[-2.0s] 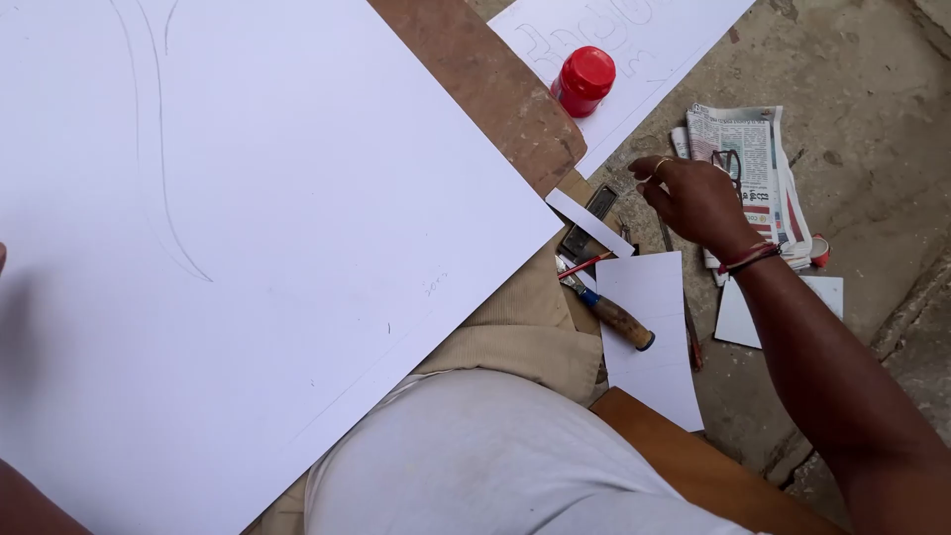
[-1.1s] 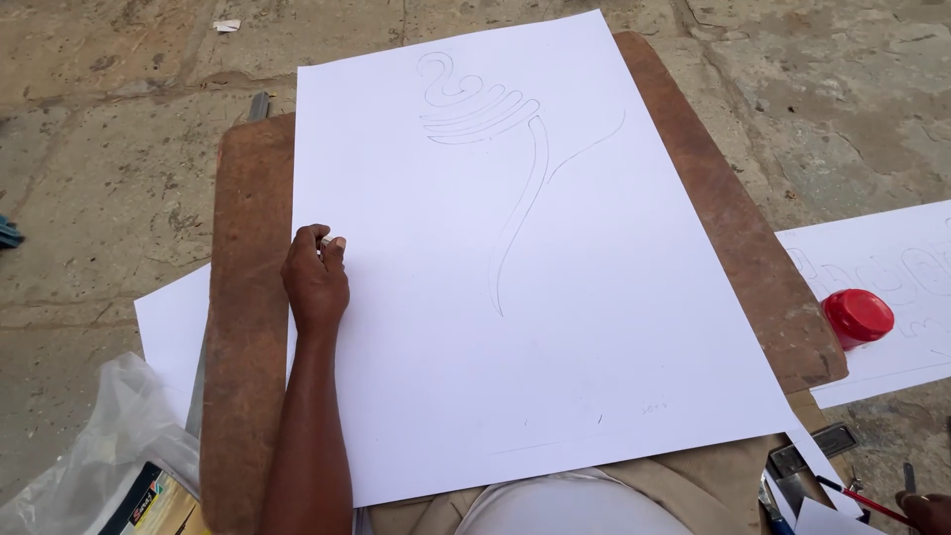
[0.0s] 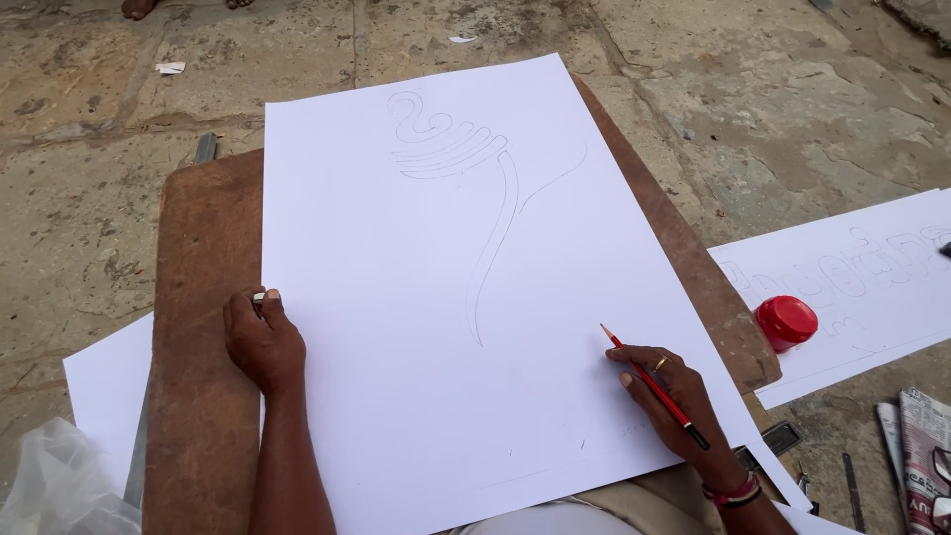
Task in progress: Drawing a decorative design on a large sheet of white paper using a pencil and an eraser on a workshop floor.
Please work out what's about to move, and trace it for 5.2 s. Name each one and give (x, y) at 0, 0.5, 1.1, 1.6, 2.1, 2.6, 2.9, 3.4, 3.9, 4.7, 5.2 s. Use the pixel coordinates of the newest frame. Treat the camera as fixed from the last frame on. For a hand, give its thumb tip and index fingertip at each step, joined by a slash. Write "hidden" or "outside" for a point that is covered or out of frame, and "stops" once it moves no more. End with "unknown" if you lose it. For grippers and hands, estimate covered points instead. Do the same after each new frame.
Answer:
red pencil with black end: (655, 386) (644, 338) (615, 323) (651, 216) (619, 225) (594, 213) (590, 162) (559, 135) (556, 135) (565, 132) (570, 131)
small white eraser with red print: (259, 299) (262, 299) (262, 300) (273, 270) (348, 250) (332, 256) (332, 263) (343, 266) stops
left hand: (270, 290)/(263, 294) (274, 292)/(267, 295) (272, 293)/(268, 294) (286, 264)/(281, 266) (354, 244)/(352, 244) (349, 251)/(350, 251) (342, 259)/(343, 258) (355, 261)/(355, 260) stops
right hand: (626, 373)/(617, 353) (608, 330)/(599, 312) (589, 310)/(580, 291) (621, 216)/(610, 206) (613, 219)/(599, 221) (610, 212)/(598, 214) (595, 172)/(593, 172) (565, 151)/(559, 155) (559, 157)/(553, 159) (566, 149)/(561, 152) (573, 148)/(568, 149)

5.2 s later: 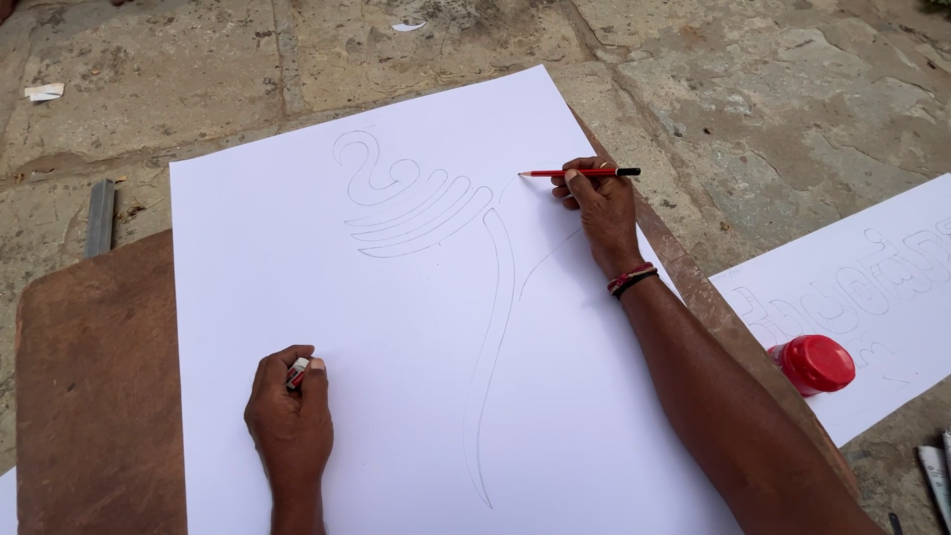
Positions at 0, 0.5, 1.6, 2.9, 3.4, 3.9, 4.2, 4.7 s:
red pencil with black end: (580, 172) (566, 186) (592, 168) (633, 178) (644, 191) (651, 209) (653, 216) (627, 171)
right hand: (571, 171)/(564, 171) (558, 186)/(549, 188) (582, 167)/(576, 166) (625, 176)/(618, 175) (636, 188)/(628, 186) (642, 206)/(635, 203) (644, 212)/(637, 210) (622, 169)/(614, 168)

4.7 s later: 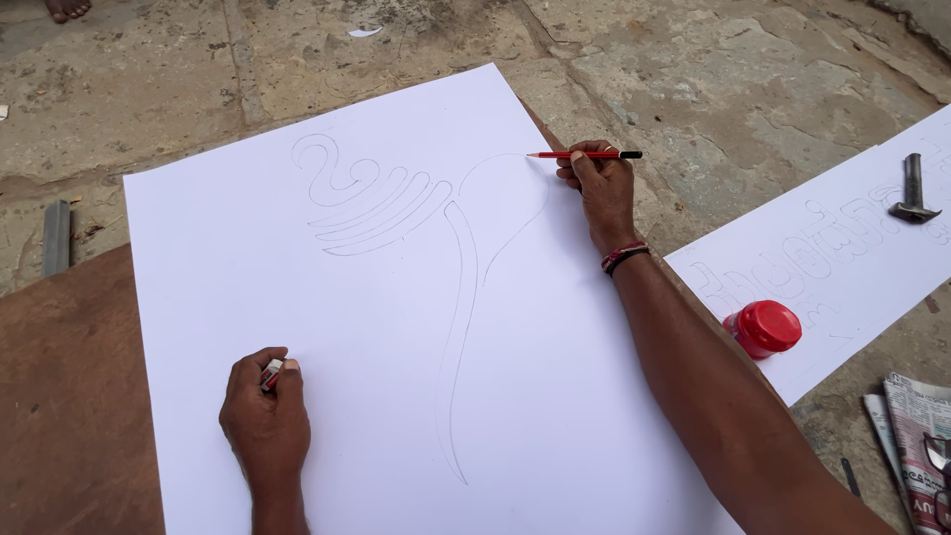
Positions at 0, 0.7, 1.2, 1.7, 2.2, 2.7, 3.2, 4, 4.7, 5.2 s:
red pencil with black end: (584, 155) (587, 158) (599, 169) (605, 184) (608, 198) (595, 218) (595, 167) (591, 162) (603, 179) (605, 198)
right hand: (579, 153)/(572, 153) (579, 157)/(572, 156) (592, 168)/(585, 167) (598, 183)/(590, 181) (600, 196)/(593, 194) (591, 211)/(582, 209) (590, 166)/(583, 165) (583, 159)/(576, 159) (595, 178)/(588, 177) (598, 196)/(590, 195)

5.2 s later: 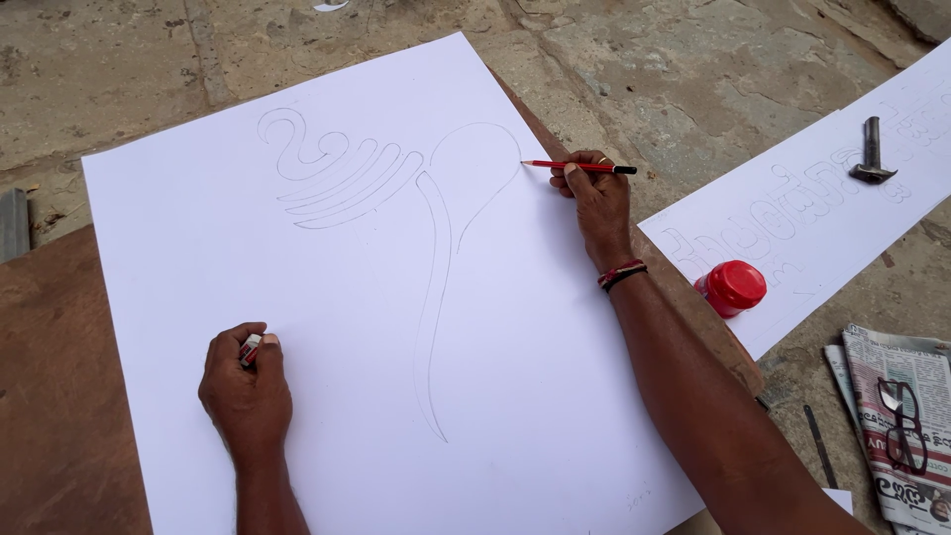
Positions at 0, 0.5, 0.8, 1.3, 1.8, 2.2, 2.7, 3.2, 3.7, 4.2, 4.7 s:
red pencil with black end: (578, 166) (566, 184) (554, 197) (533, 215) (526, 225) (536, 202) (493, 141) (490, 144) (495, 146) (511, 134) (527, 133)
right hand: (570, 164)/(563, 164) (558, 182)/(552, 181) (545, 194)/(538, 193) (527, 215)/(517, 214) (517, 227)/(510, 227) (524, 205)/(515, 204) (482, 140)/(477, 144) (479, 146)/(471, 148) (482, 146)/(475, 148) (499, 134)/(494, 135) (516, 130)/(511, 131)

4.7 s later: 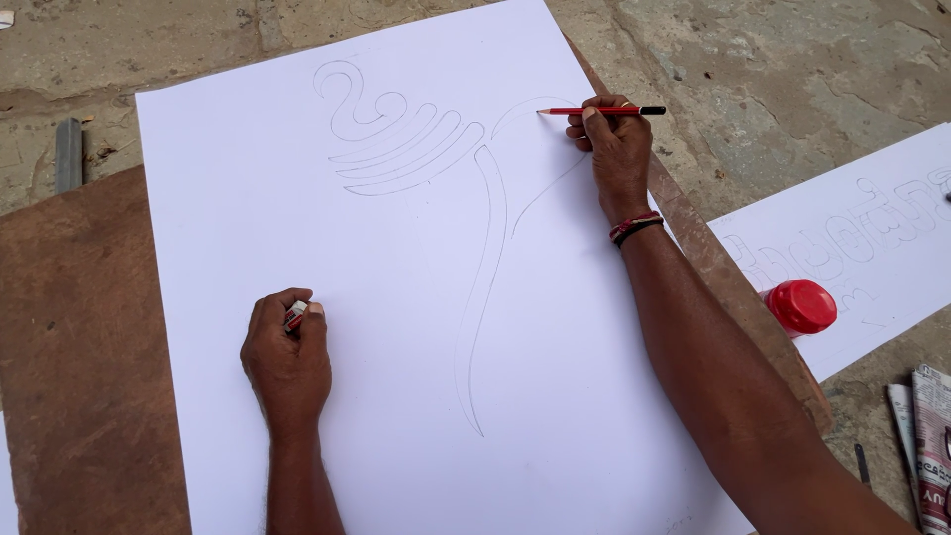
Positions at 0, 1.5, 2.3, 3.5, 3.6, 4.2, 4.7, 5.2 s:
red pencil with black end: (600, 111) (634, 140) (629, 158) (630, 133) (631, 137) (627, 156) (614, 169) (599, 181)
right hand: (589, 108)/(582, 108) (622, 136)/(616, 135) (618, 155)/(610, 155) (619, 132)/(612, 130) (620, 134)/(613, 132) (617, 153)/(609, 154) (603, 165)/(595, 168) (588, 180)/(579, 182)

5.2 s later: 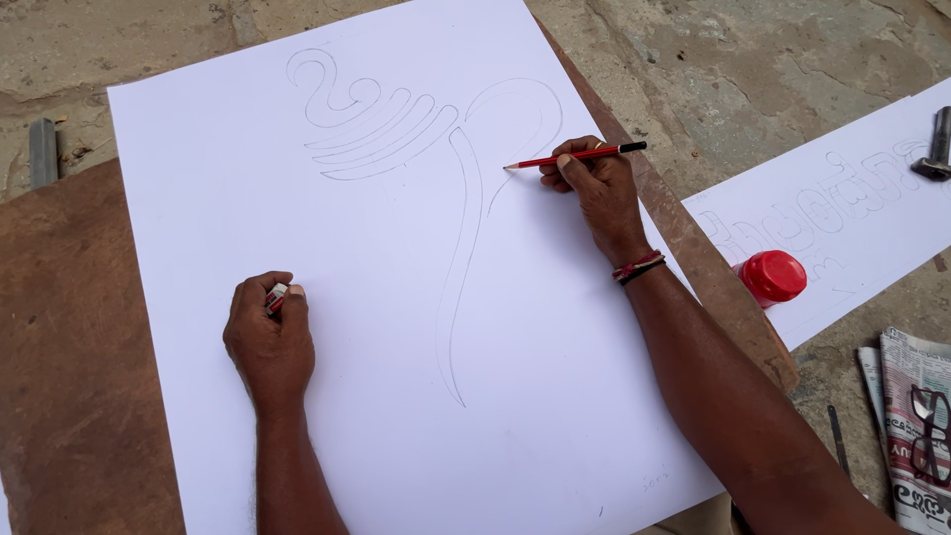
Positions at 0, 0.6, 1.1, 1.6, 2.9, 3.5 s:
red pencil with black end: (575, 156) (574, 177) (592, 178) (615, 181) (601, 195) (602, 195)
small white eraser with red print: (276, 296) (278, 294) (272, 297) (470, 207) (506, 198) (479, 214)
left hand: (291, 290)/(290, 283) (293, 289)/(292, 282) (297, 280)/(291, 276) (478, 204)/(479, 197) (504, 203)/(500, 195) (475, 218)/(473, 216)
right hand: (564, 155)/(555, 158) (560, 181)/(551, 182) (576, 178)/(566, 177) (602, 178)/(592, 171) (586, 192)/(581, 182) (581, 196)/(577, 182)

